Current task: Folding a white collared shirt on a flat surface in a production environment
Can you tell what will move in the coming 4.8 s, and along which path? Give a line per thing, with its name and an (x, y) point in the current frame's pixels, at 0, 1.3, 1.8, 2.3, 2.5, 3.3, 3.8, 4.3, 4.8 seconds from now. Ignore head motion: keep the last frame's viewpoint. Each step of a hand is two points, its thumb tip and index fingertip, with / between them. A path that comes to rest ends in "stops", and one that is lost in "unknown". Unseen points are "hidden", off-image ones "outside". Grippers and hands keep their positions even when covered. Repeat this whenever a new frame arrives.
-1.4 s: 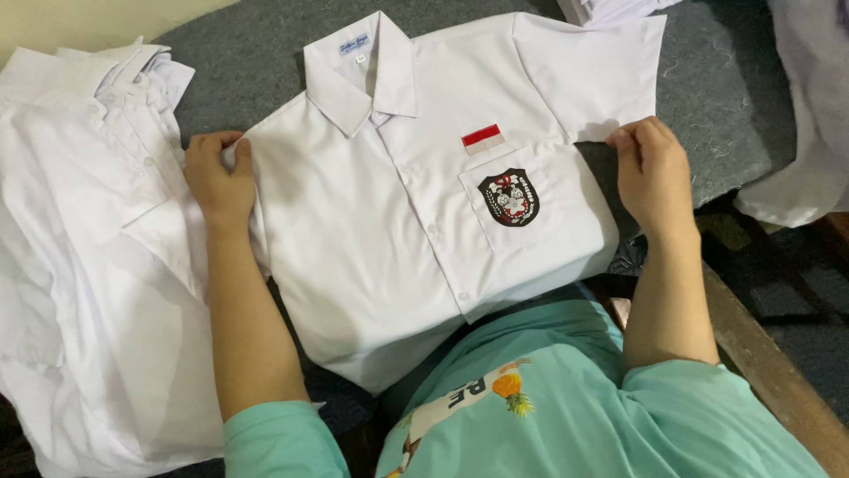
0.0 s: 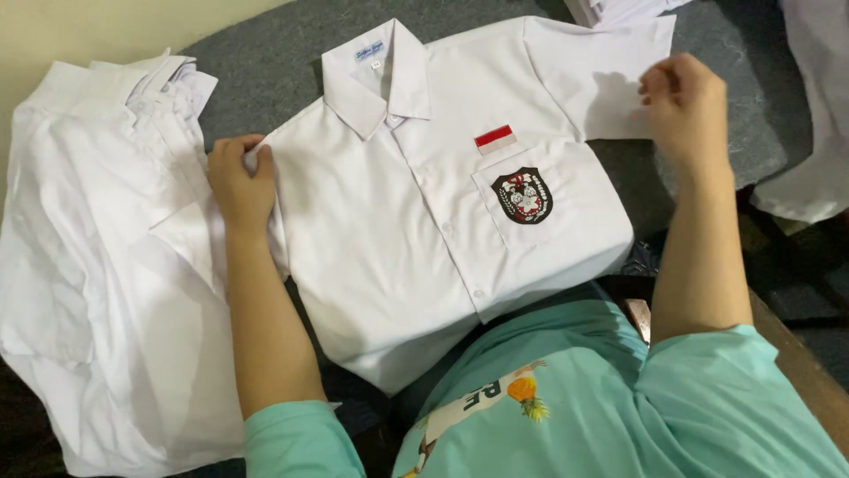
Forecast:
white collared shirt with badge and flag patch: (450, 239) (447, 232) (447, 232) (447, 232) (447, 232) (447, 232) (447, 232) (434, 229) (450, 225)
left hand: (262, 149)/(262, 142) (525, 168)/(525, 137) (563, 128)/(572, 88) (581, 174)/(575, 131) (579, 205)/(585, 159) (538, 97)/(523, 54) (524, 71)/(509, 31) (286, 153)/(257, 143) (301, 147)/(274, 149)
right hand: (657, 76)/(646, 81) (585, 187)/(588, 161) (591, 205)/(578, 169) (595, 217)/(586, 177) (596, 218)/(589, 177) (599, 219)/(593, 177) (606, 217)/(599, 178) (600, 214)/(617, 179) (594, 162)/(621, 170)

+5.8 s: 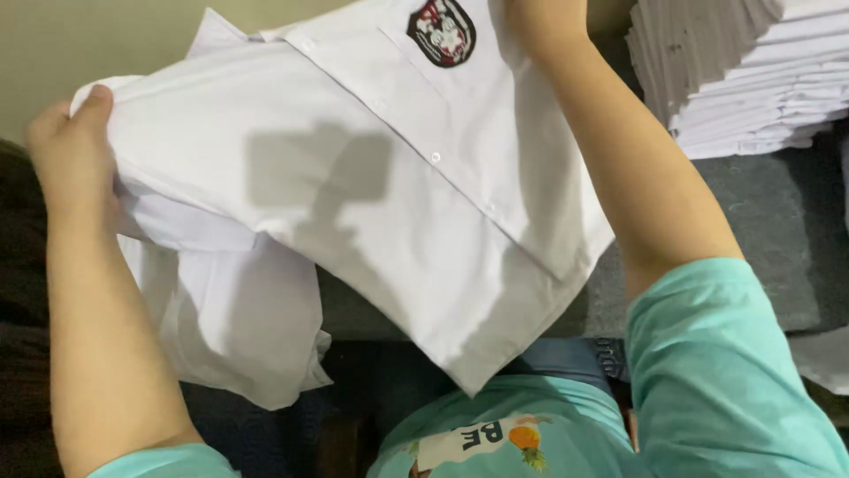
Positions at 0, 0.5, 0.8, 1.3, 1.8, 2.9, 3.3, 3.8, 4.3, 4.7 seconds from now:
white collared shirt with badge and flag patch: (391, 126) (384, 176) (392, 182) (402, 227) (438, 253) (444, 249) (402, 173) (399, 185) stops
left hand: (104, 88)/(102, 123) (173, 178)/(178, 190) (168, 190)/(168, 186) (164, 336)/(163, 328) (219, 308)/(213, 298) (321, 142)/(306, 136) (196, 37)/(190, 25) (392, 223)/(367, 192) (377, 232)/(362, 198) (301, 275)/(278, 253)
right hand: (515, 28)/(525, 17) (492, 405)/(436, 341) (498, 343)/(471, 325) (659, 270)/(634, 273) (665, 264)/(646, 253) (610, 98)/(624, 93) (604, 10)/(623, 0) (408, 257)/(414, 213) (579, 215)/(597, 185) (535, 241)/(537, 208)

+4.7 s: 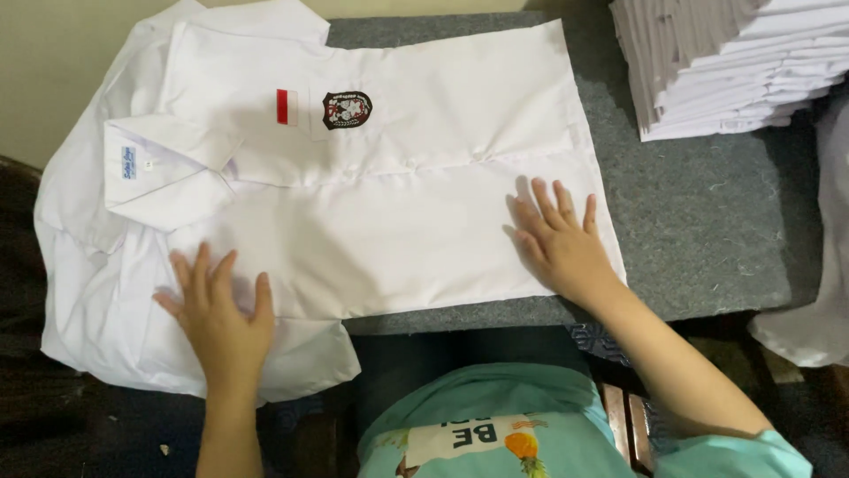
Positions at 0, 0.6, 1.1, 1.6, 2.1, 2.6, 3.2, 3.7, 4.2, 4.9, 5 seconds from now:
white collared shirt with badge and flag patch: (371, 175) (369, 179) (367, 179) (375, 182) (376, 265) (388, 151) (375, 154) (382, 160) (395, 193) (394, 215) (393, 214)
left hand: (263, 279)/(234, 257) (205, 324)/(181, 330) (183, 332)/(189, 344) (204, 331)/(211, 330) (76, 454)/(74, 452) (18, 48)/(34, 30) (228, 264)/(154, 238) (119, 223)/(137, 241) (228, 333)/(189, 310) (189, 296)/(192, 320) (191, 297)/(193, 319)
right hand: (514, 234)/(515, 199) (521, 221)/(519, 217) (699, 236)/(686, 226) (593, 275)/(619, 289) (689, 346)/(698, 360) (722, 100)/(719, 108) (590, 207)/(597, 187) (653, 166)/(659, 179) (621, 281)/(614, 262) (524, 240)/(524, 231) (526, 237)/(527, 238)

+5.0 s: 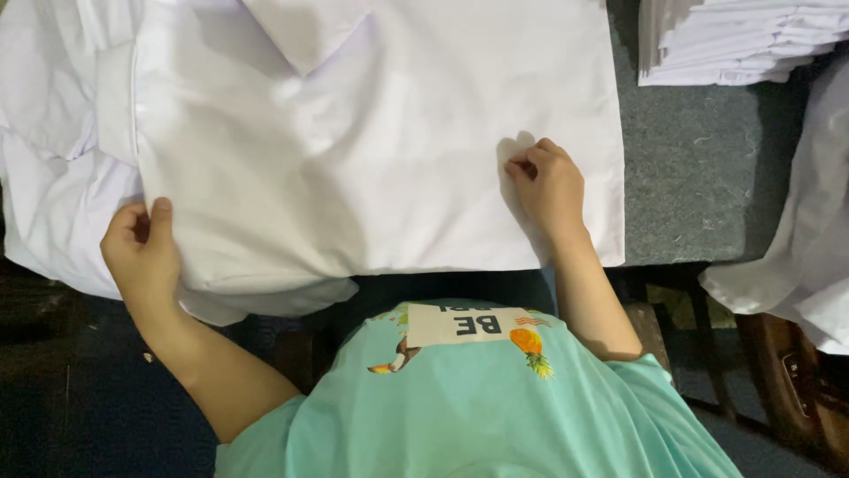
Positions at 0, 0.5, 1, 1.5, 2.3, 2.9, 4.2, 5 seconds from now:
left hand: (160, 202)/(164, 224) (123, 200)/(97, 185) (277, 78)/(294, 72) (336, 14)/outside (292, 18)/outside outside (253, 5)/outside (346, 94)/(297, 10)
right hand: (513, 165)/(514, 167) (712, 168)/(700, 176) (560, 83)/(565, 46) (418, 73)/(420, 24) outside outside outside (310, 73)/(303, 13)

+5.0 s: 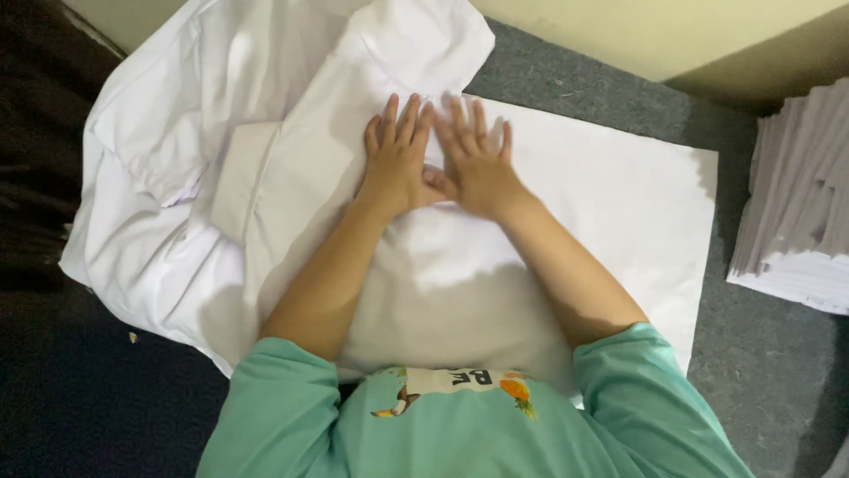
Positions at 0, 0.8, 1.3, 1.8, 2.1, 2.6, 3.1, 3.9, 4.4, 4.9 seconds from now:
white collared shirt with badge and flag patch: (458, 239) (458, 239) (458, 239) (443, 240) (464, 240) (456, 227) (454, 224) (460, 222) stops
left hand: (445, 195)/(428, 108) (440, 142)/(423, 98) (435, 136)/(421, 101) (366, 24)/(335, 12) (358, 20)/(344, 29) (350, 19)/(347, 7) (358, 16)/(350, 7) (344, 9)/(338, 25) (350, 13)/(337, 25) (346, 18)/(339, 26)
right hand: (422, 173)/(433, 115) (619, 163)/(638, 133) (695, 174)/(741, 152) (644, 172)/(654, 152) (516, 70)/(518, 59) (489, 48)/(489, 45) outside (357, 4)/outside outside outside

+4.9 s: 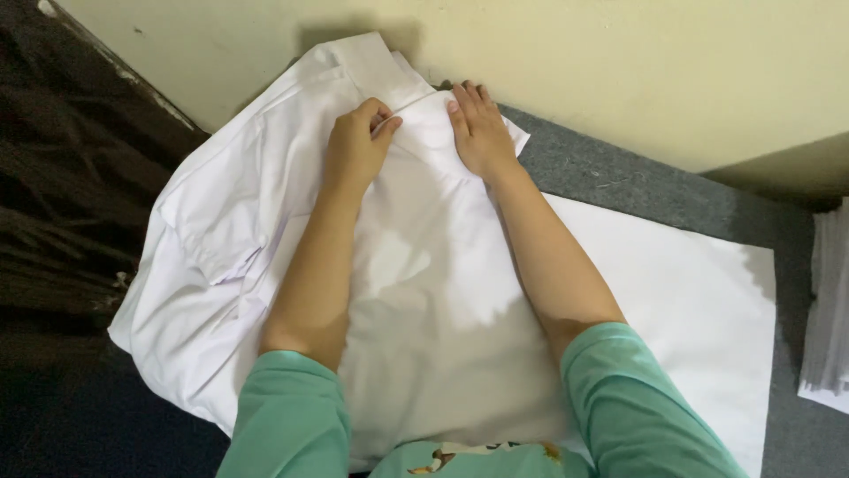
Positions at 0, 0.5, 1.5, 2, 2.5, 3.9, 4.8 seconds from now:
white collared shirt with badge and flag patch: (501, 316) (496, 316) (523, 363) (523, 363) (523, 363) (508, 337) (518, 337)
left hand: (396, 121)/(390, 128) (407, 126)/(395, 123) (413, 349)/(405, 310) (357, 376)/(355, 338) (407, 395)/(394, 350) (270, 408)/(256, 434) (254, 409)/(236, 407)
right hand: (453, 104)/(455, 86) (411, 157)/(426, 113) (621, 415)/(628, 359) (750, 476)/(823, 459) (605, 474)/(635, 427) outside outside/(784, 474)

